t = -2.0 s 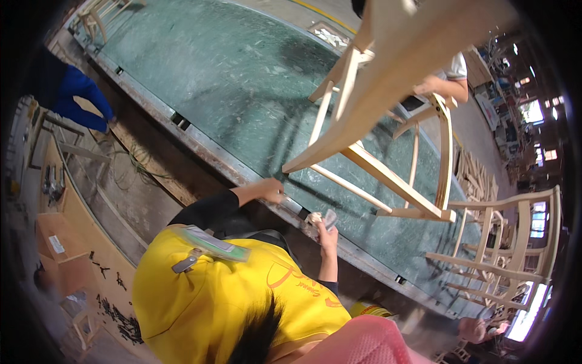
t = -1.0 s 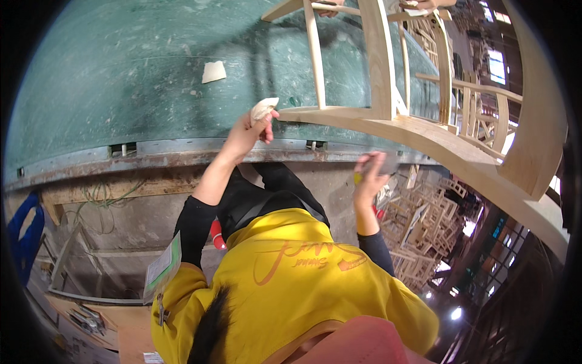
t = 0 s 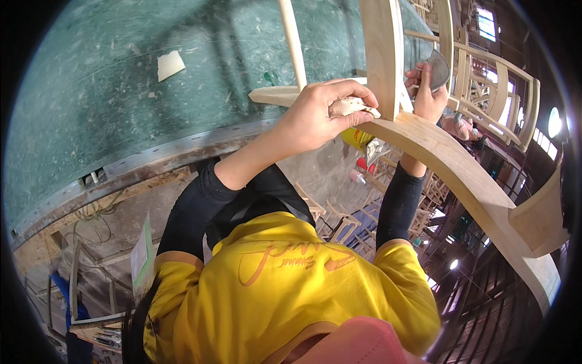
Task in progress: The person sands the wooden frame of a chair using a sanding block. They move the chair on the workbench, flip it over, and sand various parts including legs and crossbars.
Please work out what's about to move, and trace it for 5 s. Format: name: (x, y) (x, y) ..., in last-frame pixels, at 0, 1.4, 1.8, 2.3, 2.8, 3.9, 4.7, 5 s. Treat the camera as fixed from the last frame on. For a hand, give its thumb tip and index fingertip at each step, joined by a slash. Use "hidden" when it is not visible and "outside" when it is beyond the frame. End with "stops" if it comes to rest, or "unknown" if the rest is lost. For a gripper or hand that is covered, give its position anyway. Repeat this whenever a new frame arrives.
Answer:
wooden chair frame: (409, 82) (402, 85) (402, 86) (396, 78) (399, 76) (408, 56) (395, 58) (396, 50)
folded, stained sanding wad: (351, 106) (355, 110) (355, 112) (257, 89) (219, 94) (219, 94) (238, 83) (264, 7)
pale square sanding pad: (170, 66) (170, 66) (170, 66) (170, 66) (208, 52) hidden (174, 70) (174, 70)
left hand: (369, 119)/(372, 107) (367, 116)/(370, 106) (364, 116)/(370, 107) (260, 91)/(262, 80) (205, 61)/(201, 50) (284, 82)/(286, 75) (242, 82)/(238, 75) (279, 6)/(276, 3)

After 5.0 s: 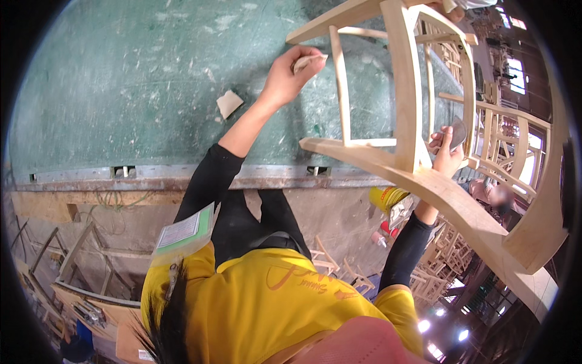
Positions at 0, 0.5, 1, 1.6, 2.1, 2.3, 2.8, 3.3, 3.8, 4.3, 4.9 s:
wooden chair frame: (418, 109) (422, 103) (421, 106) (421, 105) (421, 105) (419, 103) (417, 102) (414, 100) (416, 93) (415, 84) (414, 77)
metal putty scraper: (457, 134) (456, 135) (457, 135) (457, 135) (457, 135) (457, 135) (457, 135) (457, 137) (457, 134) (456, 131) (447, 121)
folded, stained sanding wad: (307, 62) outside (373, 1) (372, 3) (370, 5) (307, 17) (214, 59) stops
pale square sanding pad: (229, 104) (229, 104) (229, 104) (229, 104) (229, 104) (229, 104) (232, 94) (299, 40) hidden hidden (193, 159)
left hand: (320, 62)/(319, 58) (379, 2)/outside (385, 4)/outside (383, 6)/outside (377, 7)/outside (314, 18)/(312, 11) (235, 99)/(235, 89) (308, 42)/(307, 34) (352, 27)/(358, 21) (318, 45)/(322, 41) (193, 162)/(190, 155)
right hand: (450, 128)/(442, 128) (451, 129)/(442, 130) (451, 129)/(442, 131) (452, 129)/(442, 131) (452, 129)/(442, 131) (452, 129)/(443, 130) (452, 129)/(443, 130) (452, 130)/(442, 131) (452, 129)/(443, 129) (451, 127)/(442, 127) (444, 117)/(436, 117)

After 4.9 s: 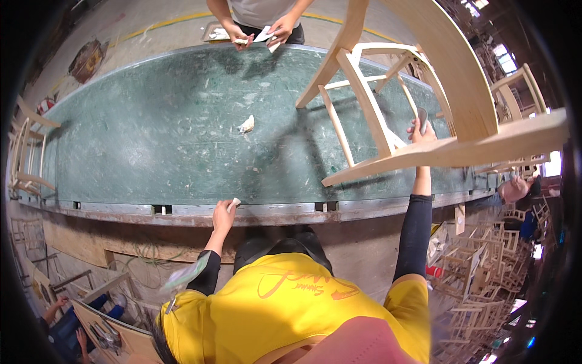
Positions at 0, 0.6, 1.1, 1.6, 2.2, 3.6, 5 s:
wooden chair frame: (396, 105) (392, 109) (398, 114) (482, 131) (467, 123) stops
metal putty scraper: (422, 120) (415, 110) (437, 133) hidden hidden hidden hidden
pale square sanding pad: (235, 203) (339, 205) stops
left hand: (235, 205)/(233, 200) (306, 176)/(288, 144) (392, 174)/(390, 154) (459, 172)/(476, 152) (212, 270)/(210, 268) (309, 332)/(301, 357) (311, 329)/(301, 356)
right hand: (417, 118)/(413, 122) (412, 113)/(413, 115) (439, 145)/(439, 141) (497, 162)/(494, 158) (397, 155)/(390, 159) (300, 170)/(303, 176) (320, 158)/(320, 166)

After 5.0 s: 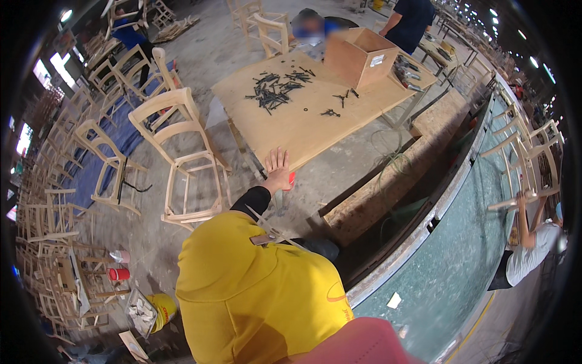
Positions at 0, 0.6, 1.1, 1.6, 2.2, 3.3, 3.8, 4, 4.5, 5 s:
metal putty scraper: hidden (321, 349) (317, 348) (317, 352) (317, 353) (316, 355) (313, 353) (312, 353) (327, 349) (345, 322)
right hand: (366, 322)/(358, 318) (326, 353)/(324, 346) (323, 351)/(320, 345) (322, 353)/(320, 347) (321, 354)/(319, 349) (320, 355)/(319, 350) (319, 356)/(316, 350) (318, 356)/(316, 350) (330, 346)/(327, 341) (346, 316)/(341, 314)

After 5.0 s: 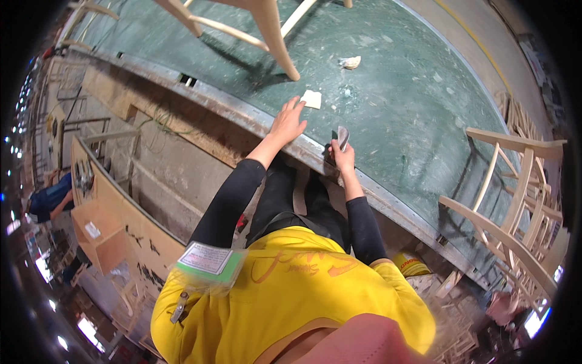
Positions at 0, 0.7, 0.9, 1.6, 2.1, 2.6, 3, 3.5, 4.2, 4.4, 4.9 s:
metal putty scraper: (342, 137) (323, 137) (329, 134) (308, 87) (303, 88) hidden hidden hidden (304, 105) stops
folded, stained sanding wad: (350, 62) (359, 78) (364, 88) (250, 79) (264, 83) (265, 83) (279, 86) (286, 77) (260, 89) (259, 86) (249, 87)
pale square sanding pad: (312, 99) (357, 63) (338, 67) (257, 90) (289, 127) (276, 120) (278, 107) (256, 95) (227, 67) (231, 69) (232, 70)
left hand: (303, 122)/(303, 102) (358, 81)/(357, 70) (364, 97)/(359, 96) (258, 99)/(259, 93) (270, 110)/(273, 96) (256, 98)/(256, 85) (265, 118)/(263, 96) (256, 108)/(257, 100) (223, 72)/(222, 64) (226, 78)/(227, 67) (226, 81)/(231, 67)
right hand: (333, 140)/(332, 146) (311, 128)/(311, 129) (308, 122)/(311, 121) (283, 88)/(279, 89) (295, 105)/(290, 101) (280, 90)/(270, 98) (299, 76)/(292, 82) (288, 71)/(282, 75) (259, 90)/(258, 85) (258, 90)/(255, 87) (247, 87)/(247, 86)

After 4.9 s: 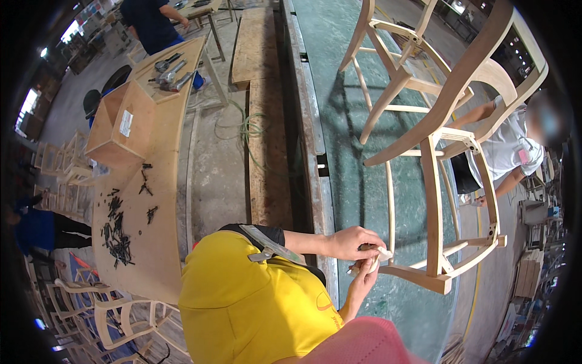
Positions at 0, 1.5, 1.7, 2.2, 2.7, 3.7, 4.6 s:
folded, stained sanding wad: (373, 264) (386, 269) (412, 271) (424, 289) (428, 268) (433, 202) (430, 204)
pale square sanding pad: (384, 254) (374, 205) (359, 192) (368, 203) (366, 207) (358, 205) (352, 202)
left hand: (374, 254)/(383, 249) (368, 200)/(373, 197) (356, 193)/(361, 188) (364, 200)/(367, 196) (363, 203)/(366, 200) (355, 201)/(358, 199) (350, 198)/(352, 196)
right hand: (370, 260)/(367, 254) (384, 262)/(375, 266) (409, 267)/(411, 261) (424, 286)/(426, 281) (427, 268)/(441, 260) (432, 195)/(436, 199) (429, 199)/(432, 203)

